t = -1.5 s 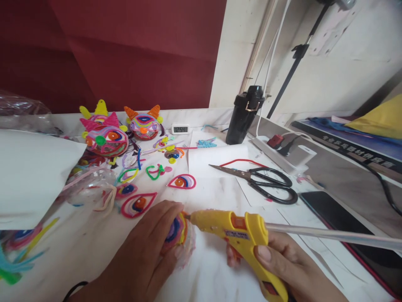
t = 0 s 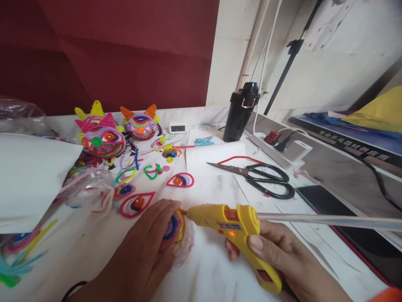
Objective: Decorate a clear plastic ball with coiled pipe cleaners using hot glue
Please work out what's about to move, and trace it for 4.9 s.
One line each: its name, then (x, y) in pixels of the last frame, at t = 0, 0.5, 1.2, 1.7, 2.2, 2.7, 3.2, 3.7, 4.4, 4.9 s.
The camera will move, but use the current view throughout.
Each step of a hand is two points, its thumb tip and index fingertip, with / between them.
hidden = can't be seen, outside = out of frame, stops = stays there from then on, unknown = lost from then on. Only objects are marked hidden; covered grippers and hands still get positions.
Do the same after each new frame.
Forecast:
yellow hot glue gun: (239, 228) (247, 239) (238, 236) (225, 233) (232, 224) stops
left hand: (171, 240)/(178, 207) (170, 239)/(178, 206) (171, 240)/(177, 206) (171, 239)/(177, 206) (173, 240)/(179, 208) (173, 240)/(184, 212) (172, 242)/(184, 213) stops
right hand: (244, 234)/(233, 259) (251, 246)/(240, 270) (251, 247)/(234, 217) (214, 236)/(201, 231) (192, 229)/(187, 239) (187, 228)/(188, 239) (182, 243)/(185, 242) (184, 234)/(186, 249) (185, 231)/(185, 245) (183, 229)/(185, 245)

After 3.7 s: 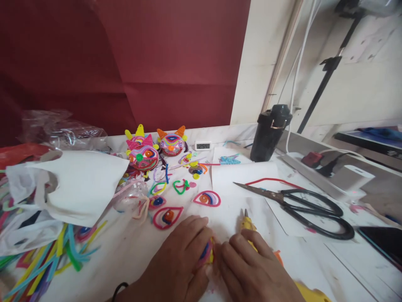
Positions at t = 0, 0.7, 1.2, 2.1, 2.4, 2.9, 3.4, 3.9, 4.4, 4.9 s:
left hand: (205, 262)/(216, 235) (204, 262)/(216, 238) (203, 258)/(215, 235) (198, 253)/(212, 234) (200, 256)/(213, 235) (206, 267)/(214, 236) (200, 267)/(215, 238) (201, 270)/(216, 239) (198, 271)/(207, 231) (201, 269)/(210, 231)
right hand: (217, 254)/(217, 272) (218, 252)/(216, 268) (216, 249)/(217, 268) (215, 244)/(207, 247) (214, 250)/(207, 250) (221, 260)/(212, 259) (219, 262)/(215, 263) (217, 257)/(217, 269) (227, 260)/(218, 261) (229, 258)/(218, 259)

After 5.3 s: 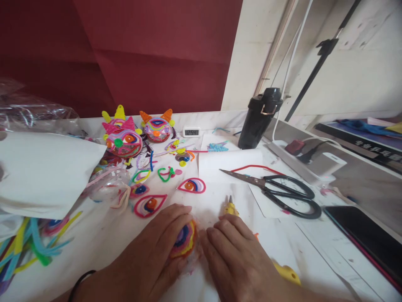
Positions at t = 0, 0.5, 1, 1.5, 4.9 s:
clear ball with coiled pipe cleaners: (186, 241) (184, 240) (179, 242) (174, 236) (174, 236)
left hand: (179, 256)/(190, 218) (180, 253)/(186, 213) (176, 290)/(182, 203) (141, 209)/(146, 195) (40, 92)/(39, 89)
right hand: (209, 243)/(198, 243) (215, 234)/(203, 224) (222, 215)/(212, 212) (223, 218)/(212, 219) (217, 227)/(203, 242)

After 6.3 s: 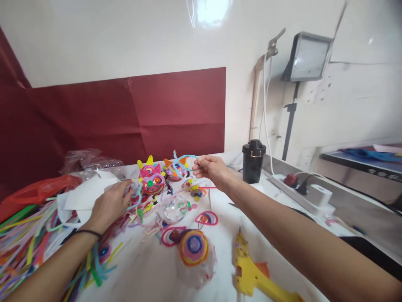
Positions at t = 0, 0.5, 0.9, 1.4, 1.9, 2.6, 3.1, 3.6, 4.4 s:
long light blue pipe cleaner: (182, 164) (175, 189) (208, 184) (269, 181) (254, 214) (279, 217) (276, 219) stops
clear plastic ball half: (173, 209) (173, 209) (173, 209) (173, 209) (173, 209) (173, 209) (172, 193) stops
dark tassel with loop: hidden (183, 234) (183, 234) (183, 234) (183, 234) (183, 234) (183, 234) (183, 234) (200, 224)
pink teardrop pipe cleaner eye: (173, 236) (173, 236) (173, 236) (173, 236) (173, 236) (173, 236) (173, 236) (179, 229) hidden
left hand: (137, 190)/(136, 184) (189, 184)/(188, 189) (186, 198)/(184, 205) (202, 234)/(199, 217) (205, 268)/(203, 231) (175, 232)/(184, 227) (172, 207)/(172, 199) (174, 229)/(180, 224) (194, 229)/(204, 224)
right hand: (193, 158)/(191, 158) (193, 182)/(190, 186) (225, 190)/(225, 200) (291, 174)/(299, 191) (260, 212)/(262, 225) (277, 239)/(276, 249) (274, 244)/(270, 249) (272, 245)/(270, 251) (268, 242)/(270, 254)

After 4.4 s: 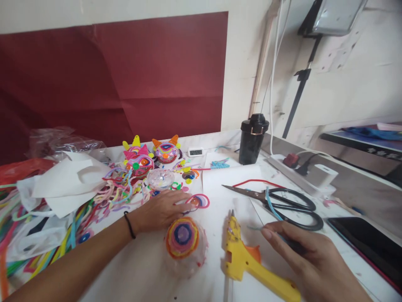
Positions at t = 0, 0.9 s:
long light blue pipe cleaner: (269, 204) (254, 208)
dark tassel with loop: (187, 211) (178, 205)
pink teardrop pipe cleaner eye: (199, 201) (190, 186)
left hand: (182, 214)/(193, 208) (188, 259)/(186, 211)
right hand: (262, 229)/(262, 239) (262, 234)/(250, 218)

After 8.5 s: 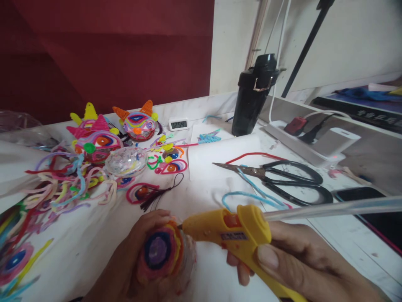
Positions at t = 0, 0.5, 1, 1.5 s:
yellow hot glue gun: (242, 237) (249, 255) (257, 273) (213, 287)
clear ball with coiled pipe cleaners: hidden (166, 258) (165, 254) (157, 243)

